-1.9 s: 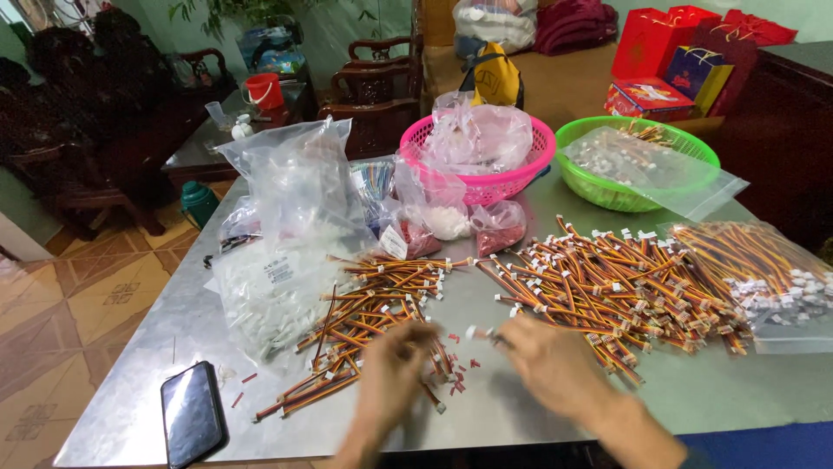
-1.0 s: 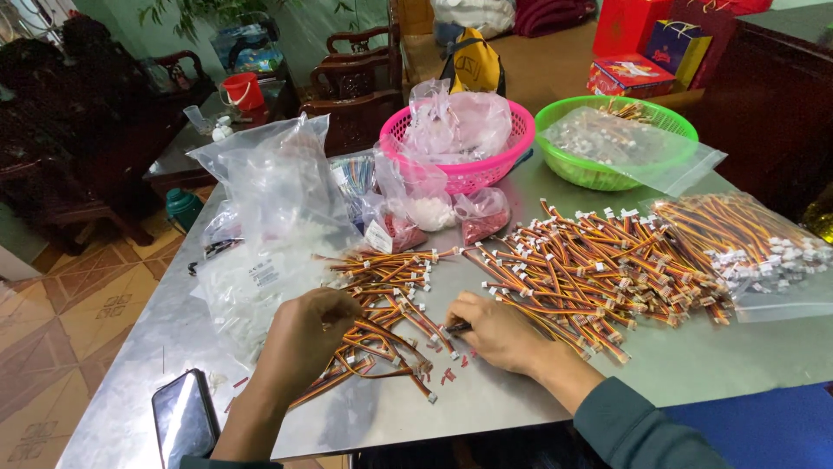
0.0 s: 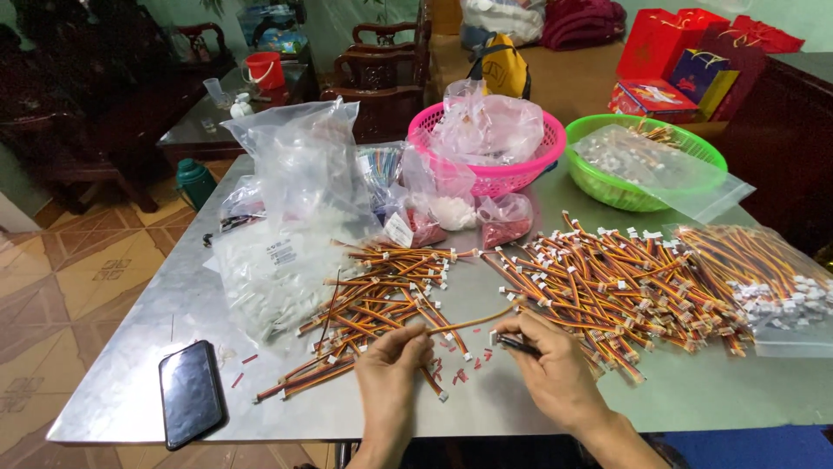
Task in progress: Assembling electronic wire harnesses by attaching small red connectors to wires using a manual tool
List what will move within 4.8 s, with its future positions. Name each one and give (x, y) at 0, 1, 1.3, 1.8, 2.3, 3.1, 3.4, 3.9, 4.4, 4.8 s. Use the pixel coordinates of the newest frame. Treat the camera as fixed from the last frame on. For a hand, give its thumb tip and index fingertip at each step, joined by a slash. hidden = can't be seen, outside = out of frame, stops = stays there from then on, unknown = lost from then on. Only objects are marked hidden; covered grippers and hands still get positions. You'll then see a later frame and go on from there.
small black hand tool with white tip: (515, 344) (492, 350) (480, 361) (510, 314) (489, 327) (530, 328) (489, 364) (478, 366) (479, 357) (499, 340)
orange-red wire harness: (471, 322) (467, 349) (508, 338) (512, 314) hidden hidden hidden hidden hidden hidden
orange-red wire harness: (442, 326) (442, 326) (442, 326) (442, 326) (468, 351) (378, 264) (461, 337) (513, 333) (503, 326) (498, 338)
left hand: (425, 338)/(425, 326) (456, 355)/(453, 348) (464, 360)/(462, 355) (445, 332)/(456, 318) (467, 371)/(471, 368) (376, 275)/(383, 267) (432, 341)/(432, 329) (455, 352)/(453, 344) (462, 356)/(464, 349) (468, 346)/(470, 336)
right hand: (504, 350)/(495, 335) (480, 354)/(481, 357) (474, 362)/(490, 372) (516, 327)/(528, 325) (477, 336)/(476, 328) (518, 333)/(508, 316) (473, 348)/(467, 338) (463, 359)/(455, 348) (474, 356)/(488, 366) (492, 349)/(499, 343)

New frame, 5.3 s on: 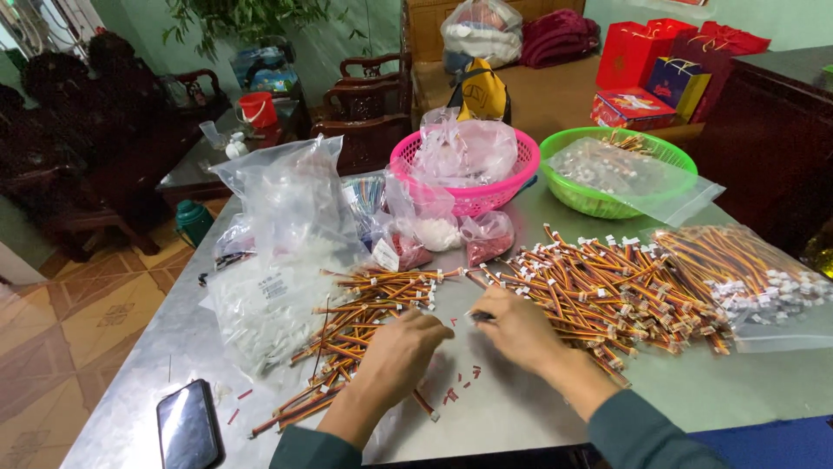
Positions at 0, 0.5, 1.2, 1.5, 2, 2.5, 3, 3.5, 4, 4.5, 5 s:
small black hand tool with white tip: (482, 315) (455, 314) (477, 376) (464, 382) (468, 371) (472, 360) (481, 311) (453, 318) (521, 338) (515, 375) (475, 389)
orange-red wire harness: (427, 319) (370, 297) (445, 356) (476, 357) (504, 352) (456, 358) hidden hidden hidden hidden hidden
orange-red wire harness: hidden hidden hidden hidden hidden hidden hidden (362, 278) (333, 292) (442, 323) (506, 350)
left hand: (441, 341)/(451, 338) (376, 295)/(378, 291) (422, 363)/(423, 351) (441, 371)/(439, 362) (443, 371)/(442, 367) (438, 365)/(438, 359) (422, 332)/(434, 329) (350, 280)/(362, 275) (335, 249)/(340, 242) (388, 333)/(395, 319) (451, 376)/(451, 369)
right hand: (475, 325)/(471, 318) (476, 313)/(463, 317) (461, 365)/(453, 348) (453, 375)/(442, 367) (459, 374)/(474, 382) (459, 367)/(464, 360) (473, 322)/(471, 315) (466, 328)/(461, 321) (516, 343)/(507, 335) (502, 376)/(496, 353) (462, 384)/(452, 370)

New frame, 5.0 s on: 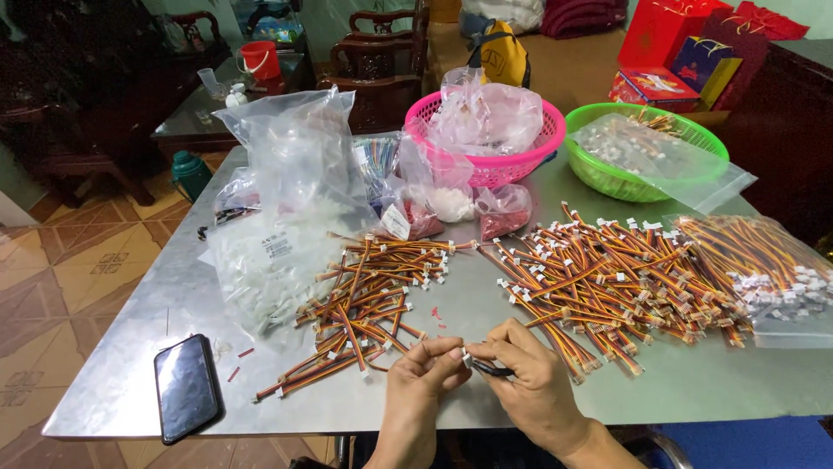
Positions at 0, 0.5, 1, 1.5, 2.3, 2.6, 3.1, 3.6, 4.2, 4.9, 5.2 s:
small black hand tool with white tip: (488, 367) (488, 355) (494, 333) (522, 308) (518, 331) (513, 345) (491, 364) (487, 362) (480, 359) (492, 326) (470, 347)
orange-red wire harness: (521, 330) (522, 338) (473, 335) hidden hidden hidden hidden hidden hidden hidden hidden
orange-red wire harness: hidden hidden hidden hidden (372, 241) (421, 298) (471, 344) (499, 355) (514, 350) hidden hidden
orange-red wire harness: hidden hidden hidden hidden hidden hidden hidden hidden hidden (347, 358) (331, 336)
left hand: (461, 352)/(460, 345) (462, 354)/(460, 348) (447, 340)/(447, 333) (448, 383)/(452, 379) (342, 255)/(346, 255) (406, 309)/(405, 293) (454, 346)/(452, 336) (459, 350)/(460, 343) (464, 355)/(463, 347) (361, 372)/(366, 363) (317, 340)/(324, 333)
right hand: (474, 361)/(466, 347) (482, 357)/(501, 370) (477, 346)/(486, 322) (513, 316)/(505, 307) (508, 336)/(500, 329) (491, 351)/(482, 339) (483, 349)/(472, 340) (467, 363)/(459, 342) (473, 359)/(487, 370) (486, 337)/(477, 333) (471, 351)/(474, 350)

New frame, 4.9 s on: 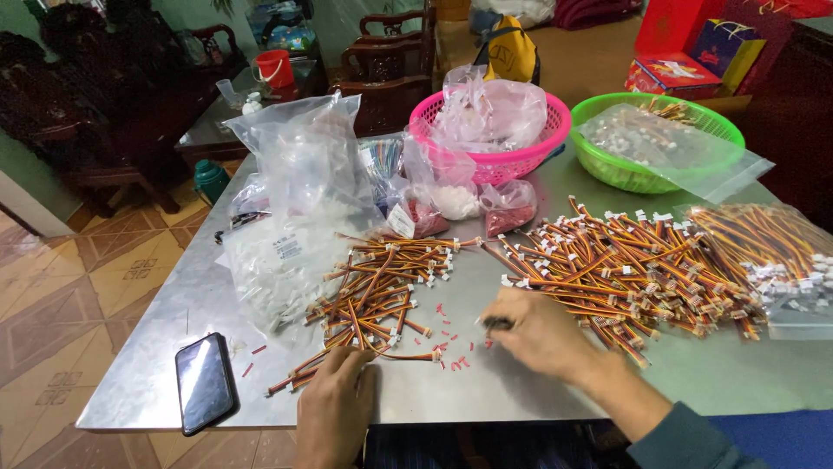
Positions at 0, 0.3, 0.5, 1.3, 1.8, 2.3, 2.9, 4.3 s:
small black hand tool with white tip: (496, 322) (475, 342) (469, 342) (490, 363) (483, 361) (480, 354) hidden (516, 274)
orange-red wire harness: (354, 354) (337, 332) (317, 309) (476, 338) (519, 336) (516, 325) (540, 282) hidden
left hand: (368, 368)/(373, 359) (324, 336)/(330, 330) (292, 316)/(296, 307) (451, 341)/(451, 332) (459, 348)/(458, 338) (464, 349)/(465, 341) (382, 338)/(402, 317) (338, 280)/(342, 274)
right hand: (491, 333)/(482, 328) (476, 347)/(479, 345) (494, 341)/(481, 344) (475, 348)/(471, 336) (465, 354)/(455, 343) (474, 352)/(488, 363) (536, 280)/(573, 274) (514, 280)/(509, 273)

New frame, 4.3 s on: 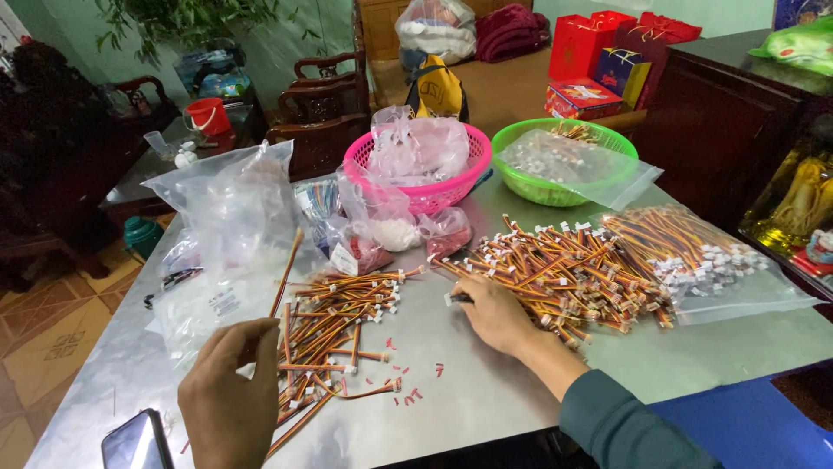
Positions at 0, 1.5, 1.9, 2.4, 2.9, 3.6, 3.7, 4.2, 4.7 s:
small black hand tool with white tip: (459, 297) (424, 390) (432, 375) (426, 377) (423, 370) (420, 363) (428, 357) (428, 388) (422, 389)
orange-red wire harness: (286, 274) (440, 354) (451, 353) (439, 340) (494, 300) (500, 305) stops
orange-red wire harness: hidden hidden hidden hidden hidden (283, 323) (323, 338) (453, 351) (448, 366)
left hand: (274, 333)/(278, 326) (401, 384)/(402, 374) (403, 383)/(401, 374) (408, 382)/(406, 375) (340, 363)/(349, 343) (281, 334)/(277, 325) (309, 348)/(309, 335) (399, 371)/(397, 361) (405, 375)/(409, 369)
right hand: (459, 304)/(453, 297) (403, 388)/(398, 383) (421, 379)/(439, 390) (415, 382)/(422, 385) (488, 295)/(500, 248) (440, 367)/(414, 354) (443, 362)/(417, 353) (414, 373)/(407, 365) (409, 385)/(395, 374)

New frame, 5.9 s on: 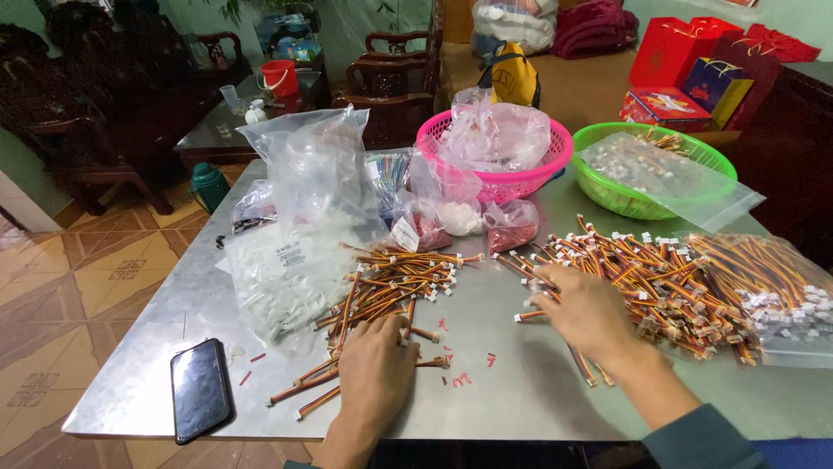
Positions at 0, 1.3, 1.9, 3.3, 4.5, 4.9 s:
small black hand tool with white tip: (549, 293) (496, 361) (510, 337) (490, 360) (540, 315) (545, 289)
orange-red wire harness: hidden (406, 269) (362, 295) (519, 349) (543, 317) (532, 283)
left hand: (412, 348)/(405, 331) (397, 282)/(412, 271) (350, 299)/(355, 293) (461, 359)/(459, 351) (350, 353)/(369, 344) (347, 354)/(355, 353)
right hand: (532, 297)/(538, 272) (496, 368)/(495, 359) (508, 342)/(495, 336) (480, 359)/(501, 373) (528, 319)/(524, 312) (533, 304)/(530, 276)

